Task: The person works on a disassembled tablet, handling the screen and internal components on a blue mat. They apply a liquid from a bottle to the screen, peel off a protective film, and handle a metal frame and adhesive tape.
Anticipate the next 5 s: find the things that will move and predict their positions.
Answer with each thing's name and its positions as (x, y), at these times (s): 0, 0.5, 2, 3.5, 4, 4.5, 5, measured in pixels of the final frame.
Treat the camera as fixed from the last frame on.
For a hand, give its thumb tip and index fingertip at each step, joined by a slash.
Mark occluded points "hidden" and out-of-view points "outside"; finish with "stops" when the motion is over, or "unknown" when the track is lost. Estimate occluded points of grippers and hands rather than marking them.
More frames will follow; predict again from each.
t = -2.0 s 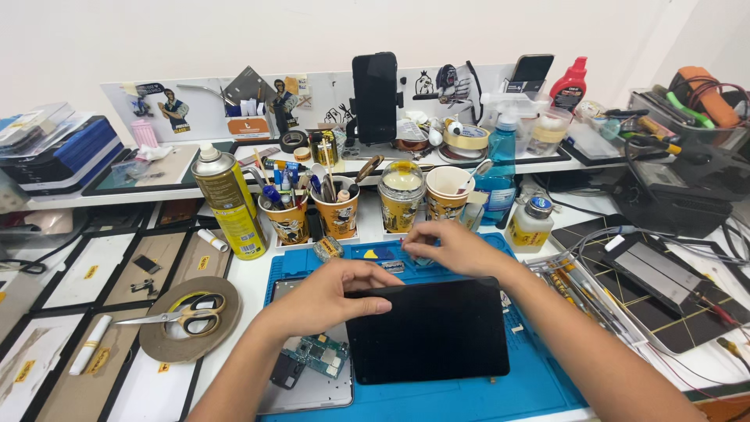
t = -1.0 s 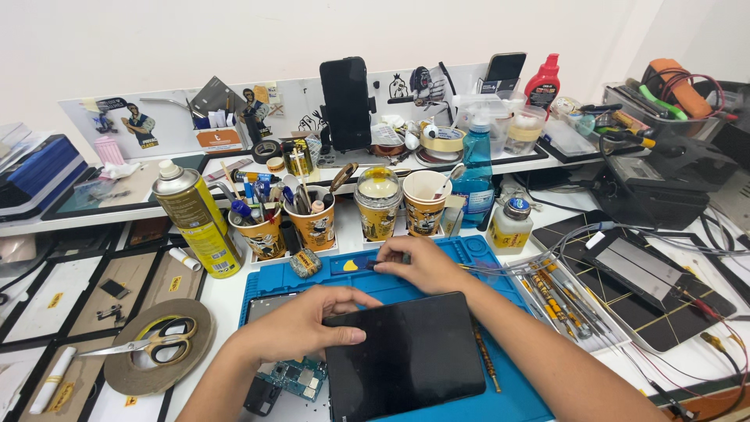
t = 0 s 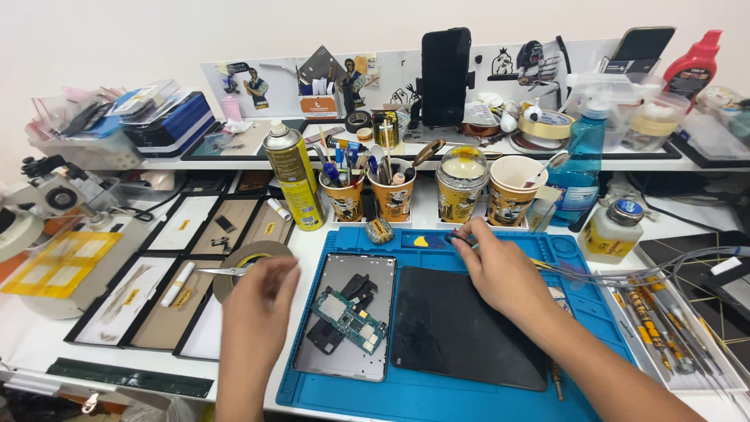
black tablet screen with perforated metal back: (466, 328) (466, 328) (466, 328) (466, 328) (466, 328) (466, 328) (451, 337)
razor blade: (452, 237) (453, 241) (446, 251) (444, 251) (444, 250) (448, 248) (450, 240)
grey tablet back cover with circuit board: (347, 316) (347, 316) (347, 316) (347, 316) (324, 320) (317, 318) (316, 325)
large brown tape roll: (252, 270) (252, 270) (254, 279) (173, 300) stops
scissors with beige handles: (238, 271) (238, 271) (220, 264) (169, 290) stops
left hand: (297, 274)/(297, 263) (299, 324)/(303, 319) (236, 282)/(204, 276) (297, 316)/(286, 307) (273, 310)/(282, 303) (259, 316)/(269, 311) (427, 309)/(430, 300)
right hand: (455, 246)/(462, 242) (455, 248)/(464, 250) (461, 260)/(457, 256) (450, 260)/(456, 258) (450, 258)/(456, 256) (450, 255)/(458, 252) (451, 249)/(459, 245)

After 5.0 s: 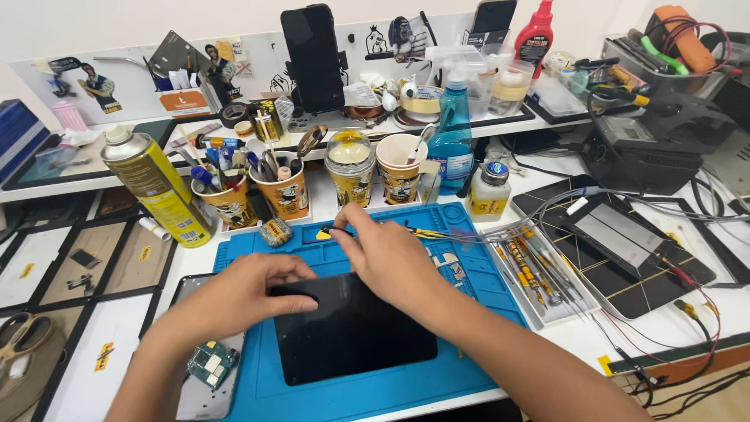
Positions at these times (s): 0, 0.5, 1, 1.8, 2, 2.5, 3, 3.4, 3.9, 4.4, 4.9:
small dispenser bottle with yellow label: (489, 191) (489, 191) (489, 191) (489, 191) (489, 191) (489, 191) (492, 181) (370, 216) (343, 213) (318, 210) (321, 208)
razor blade: (333, 230) (411, 148) hidden hidden hidden hidden hidden hidden hidden hidden hidden
orange precision screwdriver: (458, 346) (458, 346) (458, 346) (470, 296) (531, 280) hidden hidden hidden hidden hidden hidden
left hand: (317, 306)/(321, 296) (305, 293)/(311, 281) (307, 289)/(307, 287) (318, 290)/(301, 290) (319, 292)/(302, 289) (309, 303)/(320, 277) (305, 307)/(317, 281) (311, 306)/(318, 284) (311, 305)/(318, 282) (312, 311)/(318, 285) (307, 298)/(320, 281)
right hand: (334, 238)/(343, 233) (418, 155)/(423, 154) (471, 321)/(455, 316) (483, 332)/(491, 313) (551, 313)/(549, 304) (482, 176)/(528, 145) (486, 182)/(533, 143) (363, 221)/(393, 164) (335, 205)/(358, 163) (310, 199)/(329, 163) (302, 201)/(337, 160)

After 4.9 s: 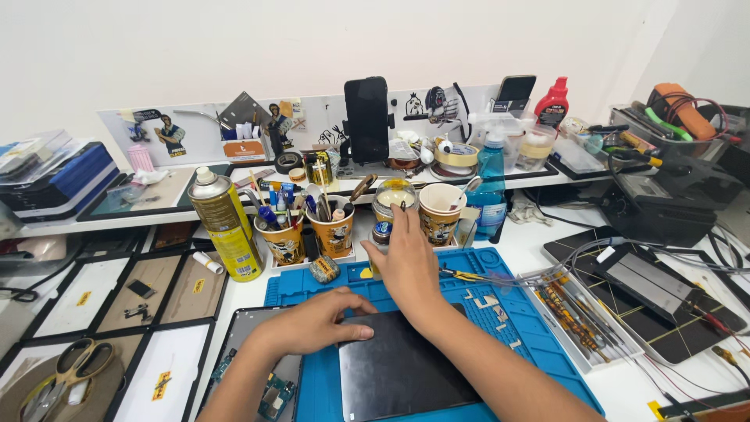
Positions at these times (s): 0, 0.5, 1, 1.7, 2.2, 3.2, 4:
black tablet screen with perforated metal back: (410, 361) (391, 320) (398, 322) stops
razor blade: hidden (398, 237) (402, 238) hidden hidden hidden (410, 228)
left hand: (371, 332)/(377, 317) (359, 294)/(364, 280) (386, 229)/(383, 212) (389, 229)/(391, 221) (385, 227)/(385, 219) (384, 233)/(379, 224) (380, 203)/(371, 213)
right hand: (363, 241)/(395, 206) (398, 239)/(390, 240) (408, 245)/(397, 237) (417, 238)/(400, 228) (418, 236)/(401, 228) (420, 240)/(415, 233) (418, 239)/(420, 224)

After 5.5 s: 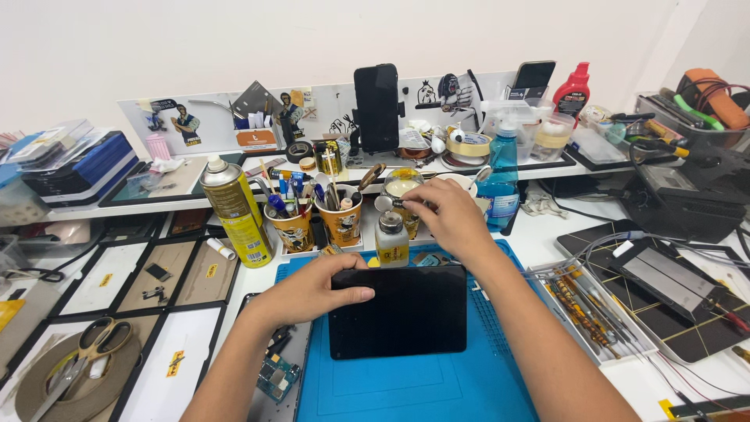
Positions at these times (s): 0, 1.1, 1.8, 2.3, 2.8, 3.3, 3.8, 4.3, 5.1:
black tablet screen with perforated metal back: (397, 311) (395, 313) (403, 339) (414, 350) (409, 364) (410, 374) (368, 302) (385, 322) (398, 324)
razor blade: (398, 203) (390, 214) (392, 235) (396, 267) (405, 285) (413, 290) (466, 236) (460, 231) (411, 286)
left hand: (374, 294)/(370, 290) (371, 295)/(370, 285) (383, 303)/(382, 303) outside/(413, 350) outside/(399, 375) (392, 418)/(393, 383) (342, 326)/(343, 316) (368, 308)/(365, 302) (378, 324)/(372, 310)
right hand: (412, 204)/(403, 198) (401, 214)/(398, 213) (401, 242)/(395, 239) (399, 269)/(402, 274) (409, 288)/(408, 288) (418, 293)/(416, 297) (464, 239)/(462, 243) (459, 235)/(459, 239) (412, 287)/(412, 289)

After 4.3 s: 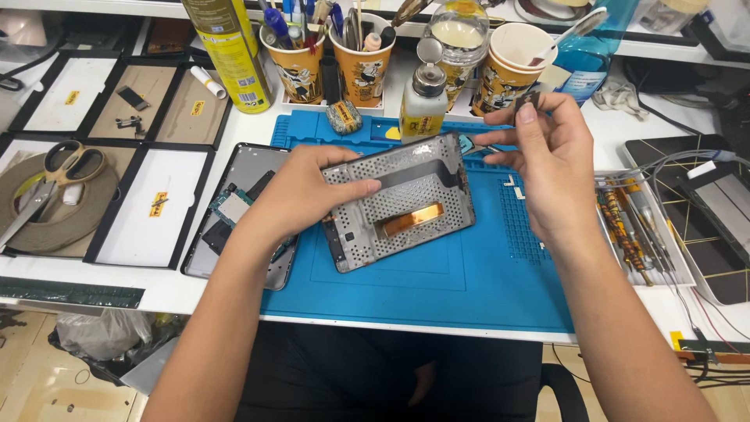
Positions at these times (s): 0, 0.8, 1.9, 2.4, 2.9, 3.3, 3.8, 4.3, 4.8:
black tablet screen with perforated metal back: (396, 202) (412, 207) stops
razor blade: (526, 102) (442, 164) (444, 162) (448, 154) (448, 151) (457, 153) (457, 157) (467, 143) (462, 157)
tiny metal component: hidden hidden hidden hidden hidden (443, 243) (460, 252) (502, 222) (447, 163)
left hand: (379, 183)/(376, 174) (390, 203)/(384, 186) (402, 348)/(393, 300) unknown
right hand: (523, 107)/(520, 114) (439, 167)/(437, 169) (440, 170)/(436, 172) (444, 163)/(438, 167) (443, 163)/(438, 162) (448, 162)/(446, 164) (449, 166)/(445, 166) (457, 158)/(453, 159) (469, 173)/(460, 169)

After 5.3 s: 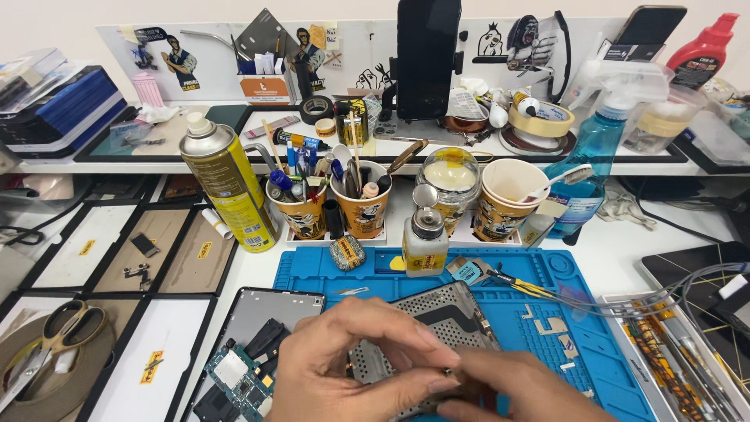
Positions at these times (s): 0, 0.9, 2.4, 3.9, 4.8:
razor blade: (463, 370) outside stops
tiny metal component: (449, 372) (298, 242) (412, 308) (418, 300) (418, 302)
left hand: (453, 369)/(428, 337) (302, 255)/(296, 228) (402, 322)/(408, 306) (411, 319)/(419, 305) (405, 314)/(417, 300)
right hand: (437, 405)/(419, 386) outside (420, 310)/(410, 305) (420, 306)/(415, 304) (421, 300)/(413, 305)

